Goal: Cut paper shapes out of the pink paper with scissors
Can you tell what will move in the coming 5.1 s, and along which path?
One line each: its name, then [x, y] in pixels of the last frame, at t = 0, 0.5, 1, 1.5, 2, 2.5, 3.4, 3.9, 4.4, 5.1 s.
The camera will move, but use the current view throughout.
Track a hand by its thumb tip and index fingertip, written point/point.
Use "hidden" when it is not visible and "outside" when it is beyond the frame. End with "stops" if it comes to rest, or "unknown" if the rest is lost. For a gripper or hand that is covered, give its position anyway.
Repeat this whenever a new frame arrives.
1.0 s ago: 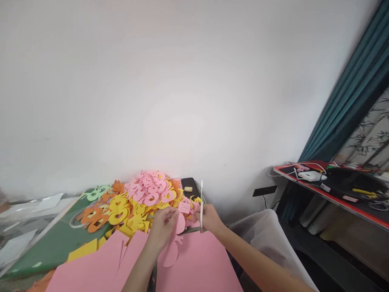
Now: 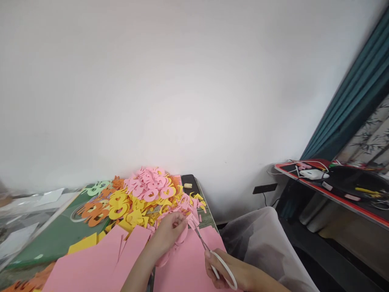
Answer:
folded pink paper cutout: [181, 231] [183, 226] [184, 230] [183, 235] [183, 236] [181, 234] [182, 233] [183, 233] [188, 238] [189, 236]
left hand: [189, 218]/[186, 227] [187, 217]/[183, 225] [190, 219]/[186, 229] [191, 220]/[186, 231] [191, 220]/[186, 232] [190, 218]/[187, 227] [189, 219]/[188, 225] [189, 218]/[188, 225] [197, 223]/[194, 232] [196, 221]/[195, 229]
right hand: [206, 250]/[217, 285] [209, 254]/[217, 284] [207, 256]/[211, 285] [207, 253]/[215, 287] [209, 252]/[219, 280] [207, 252]/[219, 281] [205, 254]/[224, 286] [205, 256]/[223, 284] [206, 259]/[221, 272] [204, 256]/[220, 270]

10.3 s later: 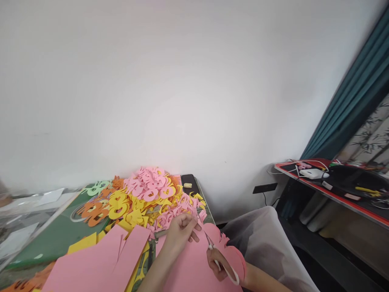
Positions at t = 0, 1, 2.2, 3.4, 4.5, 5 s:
white-handled scissors: hidden [217, 246] [214, 247] [207, 246] [224, 228] [230, 224]
folded pink paper cutout: [220, 242] [212, 208] [206, 205] [202, 216] [195, 256] [199, 249]
left hand: [199, 217]/[197, 225] [200, 220]/[199, 227] [196, 216]/[193, 224] [189, 212]/[187, 221] [205, 230]/[203, 224] [202, 224]/[200, 230]

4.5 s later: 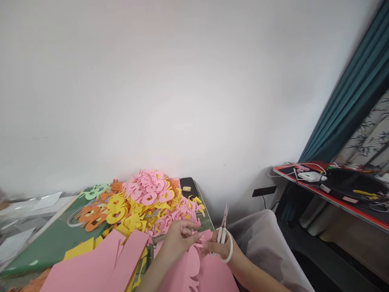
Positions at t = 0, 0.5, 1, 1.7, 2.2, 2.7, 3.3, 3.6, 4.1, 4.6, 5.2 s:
white-handled scissors: [223, 232] [228, 228] [210, 250] stops
folded pink paper cutout: [193, 261] [197, 254] [183, 223] [185, 224] [183, 221] [186, 222] [188, 222] [189, 224] [188, 223] [186, 225] [184, 226]
left hand: [204, 234]/[202, 229] [201, 228]/[199, 234] [188, 216]/[186, 221] [190, 216]/[182, 233] [185, 214]/[179, 230] stops
right hand: [204, 244]/[214, 248] [208, 234]/[217, 241] [206, 244]/[215, 288] [207, 254]/outside [206, 252]/outside [208, 252]/outside [207, 251]/outside [207, 252]/outside [207, 251]/[217, 285] [204, 253]/[214, 276] [202, 253]/[216, 275]

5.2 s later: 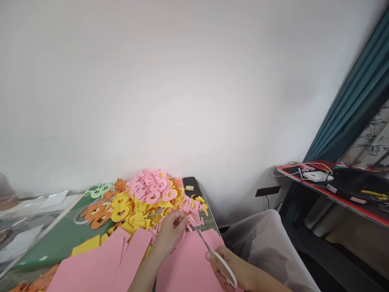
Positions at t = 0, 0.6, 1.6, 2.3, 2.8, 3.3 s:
folded pink paper cutout: [188, 225] [185, 242] [188, 252] [188, 248] [200, 259] [207, 260]
left hand: [192, 214]/[185, 229] [195, 219]/[190, 233] [199, 223]/[193, 235] [200, 224]/[197, 235] [202, 225]/[200, 235] [201, 225]/[201, 239]
right hand: [206, 252]/[221, 274] [210, 247]/[220, 277] [207, 251]/[221, 280] [209, 250]/[219, 278] [213, 261]/[220, 290] [213, 274]/[210, 277]

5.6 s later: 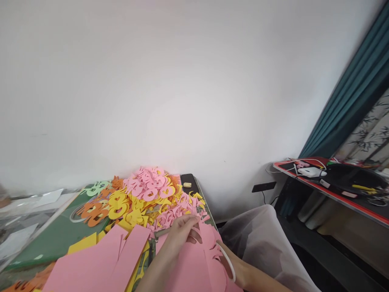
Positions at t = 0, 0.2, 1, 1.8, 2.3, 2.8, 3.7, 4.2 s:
white-handled scissors: hidden [223, 254] [217, 232] [222, 225] [210, 243] [209, 245] [210, 242] [211, 240]
folded pink paper cutout: [212, 253] [210, 253] [202, 241] [200, 223] [195, 209] [198, 208] [201, 207] [202, 203]
left hand: [201, 216]/[197, 228] [200, 216]/[196, 228] [193, 214]/[191, 220] [195, 215]/[193, 217] [188, 210]/[185, 211] [189, 208]/[185, 213] [193, 209]/[189, 213] [197, 211]/[194, 214]

